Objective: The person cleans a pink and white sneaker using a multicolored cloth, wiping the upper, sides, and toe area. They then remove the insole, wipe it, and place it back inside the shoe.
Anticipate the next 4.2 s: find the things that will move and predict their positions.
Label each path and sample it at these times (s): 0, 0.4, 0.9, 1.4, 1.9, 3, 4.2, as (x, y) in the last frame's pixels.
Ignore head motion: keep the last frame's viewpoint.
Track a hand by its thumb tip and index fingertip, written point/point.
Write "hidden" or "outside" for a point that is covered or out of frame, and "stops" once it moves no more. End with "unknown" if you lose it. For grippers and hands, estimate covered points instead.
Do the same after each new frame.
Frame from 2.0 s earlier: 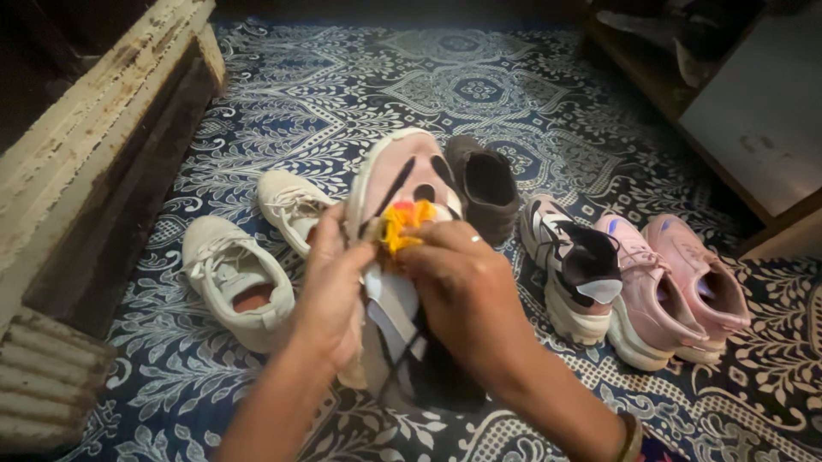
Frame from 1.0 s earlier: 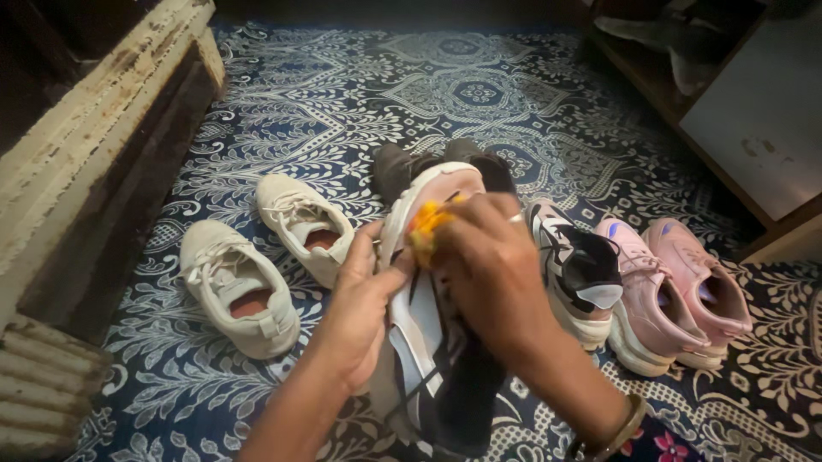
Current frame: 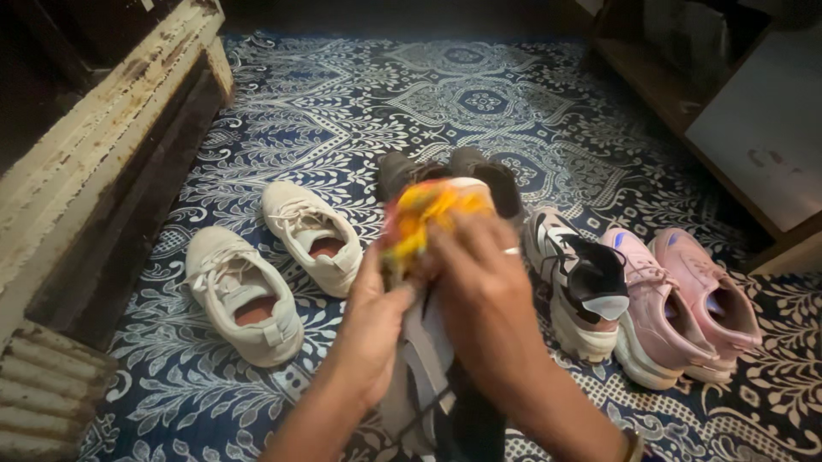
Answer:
pink, white and black sneaker: (434, 327) (442, 331) (416, 312) (447, 321) (416, 304) (430, 324) (441, 331)
yellow and red cloth: (430, 218) (434, 224) (414, 266) (457, 214) (409, 269) (427, 284) (456, 258)
left hand: (415, 279)/(406, 227) (422, 275)/(416, 225) (390, 256)/(381, 220) (411, 263)/(403, 226) (384, 253)/(377, 217) (403, 269)/(393, 232) (416, 271)/(414, 236)
right hand: (448, 271)/(432, 229) (460, 254)/(454, 231) (441, 302)/(426, 292) (469, 243)/(461, 213) (451, 299)/(432, 285) (445, 305)/(426, 293) (474, 258)/(469, 246)

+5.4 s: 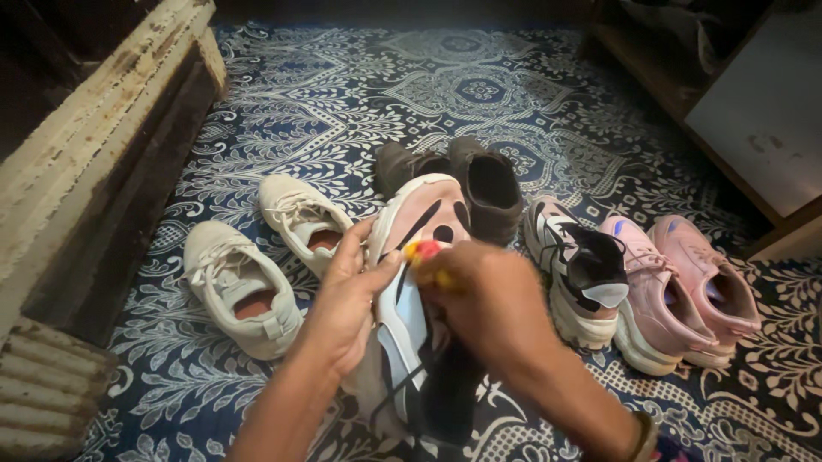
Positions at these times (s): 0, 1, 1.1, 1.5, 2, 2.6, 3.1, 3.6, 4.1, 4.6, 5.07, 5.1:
pink, white and black sneaker: (421, 314) (430, 315) (428, 318) (414, 294) (434, 300) (426, 290) (439, 310) (416, 290) (416, 293) (434, 296) stops
yellow and red cloth: (426, 262) (456, 210) (444, 201) (430, 246) (454, 191) (417, 243) (454, 211) (421, 271) (413, 220) (460, 226) (436, 206) (436, 211)
left hand: (395, 258)/(388, 217) (401, 256)/(395, 221) (402, 253)/(398, 218) (374, 236)/(372, 202) (388, 242)/(388, 207) (387, 245)/(379, 204) (402, 247)/(398, 208) (373, 234)/(366, 197) (385, 245)/(374, 199) (389, 242)/(378, 203) stops
right hand: (434, 281)/(425, 257) (469, 230)/(471, 212) (462, 233)/(456, 199) (431, 284)/(437, 264) (461, 225)/(455, 185) (441, 266)/(430, 249) (460, 237)/(452, 222) (425, 296)/(421, 280) (424, 275)/(411, 238) (464, 240)/(453, 219) (445, 258)/(429, 210) (440, 265)/(424, 225)

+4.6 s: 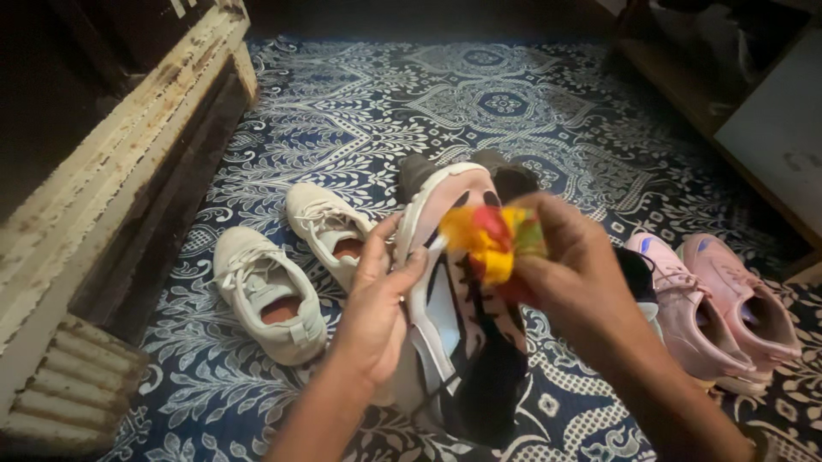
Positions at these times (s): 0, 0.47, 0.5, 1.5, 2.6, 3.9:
pink, white and black sneaker: (462, 308) (460, 309) (460, 309) (444, 304) (460, 326) (450, 362)
yellow and red cloth: (491, 239) (469, 220) (468, 224) (460, 250) (470, 262) (478, 287)
left hand: (419, 253)/(409, 215) (425, 253)/(416, 213) (422, 252)/(413, 213) (408, 249)/(400, 212) (482, 351)/(423, 251) (438, 340)/(442, 318)
right hand: (495, 253)/(484, 232) (476, 271)/(463, 223) (471, 277)/(456, 237) (474, 288)/(471, 260) (480, 294)/(485, 267) (477, 289)/(478, 292)

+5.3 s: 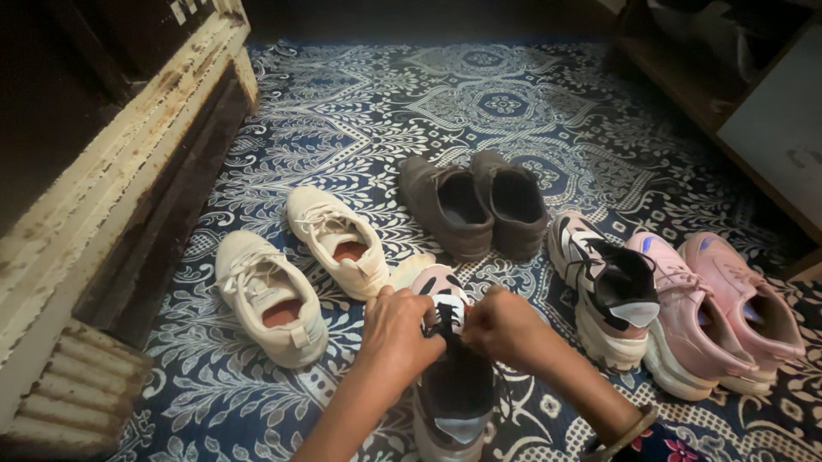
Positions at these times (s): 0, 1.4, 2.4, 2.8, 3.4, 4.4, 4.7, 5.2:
pink, white and black sneaker: (452, 366) (451, 364) (452, 362) (452, 366) (453, 365) (440, 327) (431, 329) (424, 351)
yellow and red cloth: hidden hidden hidden (466, 329) (486, 294) (450, 257) (450, 268) (469, 286)
left hand: (435, 341)/(427, 326) (456, 330)/(447, 312) (442, 339)/(444, 322) (448, 340)/(432, 320) (432, 328)/(437, 320) (425, 293)/(429, 263) (415, 291)/(416, 264) (409, 315)/(418, 295)
right hand: (468, 339)/(470, 332) (478, 326)/(492, 335) (487, 314)/(495, 314) (471, 340)/(472, 325) (489, 288)/(477, 277) (476, 278)/(466, 260) (467, 286)/(458, 267) (488, 291)/(482, 277)

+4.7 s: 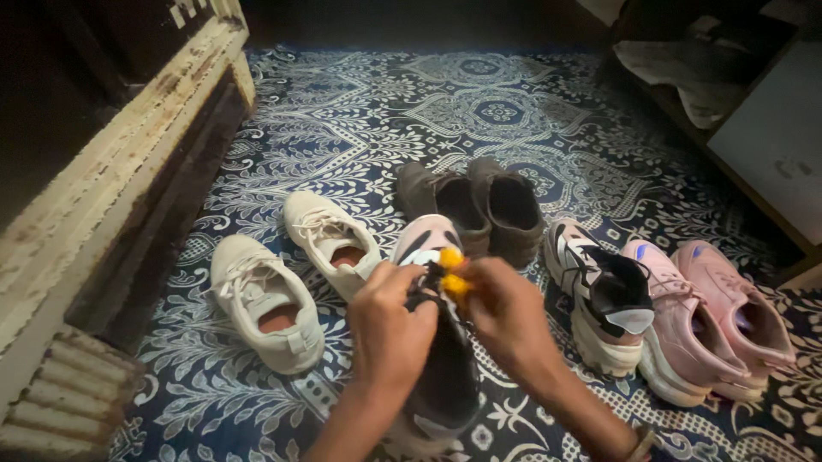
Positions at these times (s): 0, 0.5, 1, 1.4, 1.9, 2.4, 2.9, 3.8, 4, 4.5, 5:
pink, white and black sneaker: (434, 336) (427, 359) (429, 358) (448, 338) (421, 314) (437, 320) (417, 301) (470, 351) (464, 352) (474, 347) (470, 358)
yellow and red cloth: (453, 276) (471, 294) (461, 294) (445, 259) (437, 312) (444, 253) (434, 288) (495, 275) (496, 345) (492, 340) (491, 369)
left hand: (419, 298)/(421, 271) (412, 323)/(420, 302) (423, 348)/(423, 329) (426, 295)/(415, 287) (383, 271)/(375, 254) (402, 272)/(396, 256) (392, 264)/(383, 248) (453, 319)/(440, 293) (456, 337)/(433, 316) (453, 324)/(441, 324) (451, 345)/(443, 305)
right hand: (470, 294)/(461, 275) (490, 299)/(483, 285) (483, 302)/(476, 288) (469, 292)/(458, 272) (448, 337)/(448, 322) (456, 299)/(451, 280) (453, 329)/(450, 304) (517, 271)/(511, 280) (491, 318)/(505, 316) (500, 321)/(512, 310) (493, 337)/(510, 330)

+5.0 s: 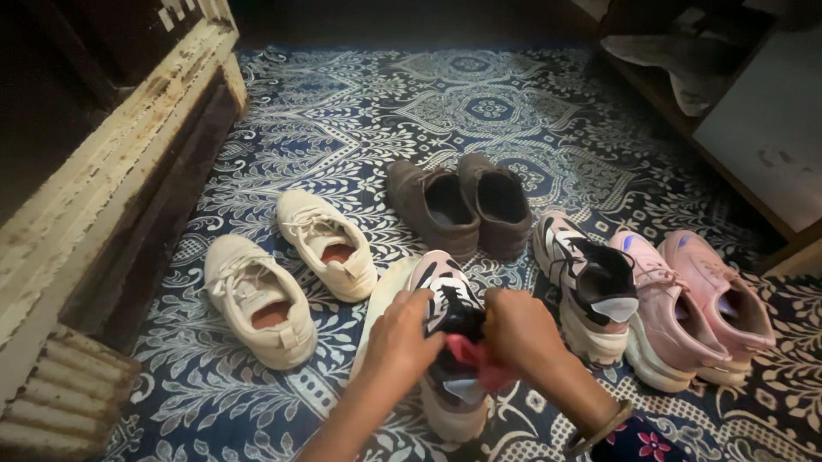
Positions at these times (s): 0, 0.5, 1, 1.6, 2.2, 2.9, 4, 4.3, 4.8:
yellow and red cloth: (478, 359) (484, 355) (482, 312) (482, 280) (451, 307) (506, 280) (536, 310) stops
cream insole: (378, 311) (378, 311) (378, 311) (392, 312) (402, 302) (444, 267) (431, 316) (443, 310) (434, 232)
left hand: (437, 337)/(429, 298) (444, 332)/(456, 309) (451, 321)/(457, 310) (394, 339)/(391, 315) (393, 307)/(400, 292) (433, 284)/(432, 267) (372, 232)/(376, 269) (423, 253)/(420, 247) (441, 267)/(448, 270)
right hand: (479, 328)/(497, 321) (481, 325)/(487, 310) (496, 270)/(494, 268) (504, 277)/(489, 263) (466, 288)/(456, 282) (528, 252)/(527, 244) (434, 324)/(416, 311) (437, 294)/(427, 298) (451, 283)/(441, 302)

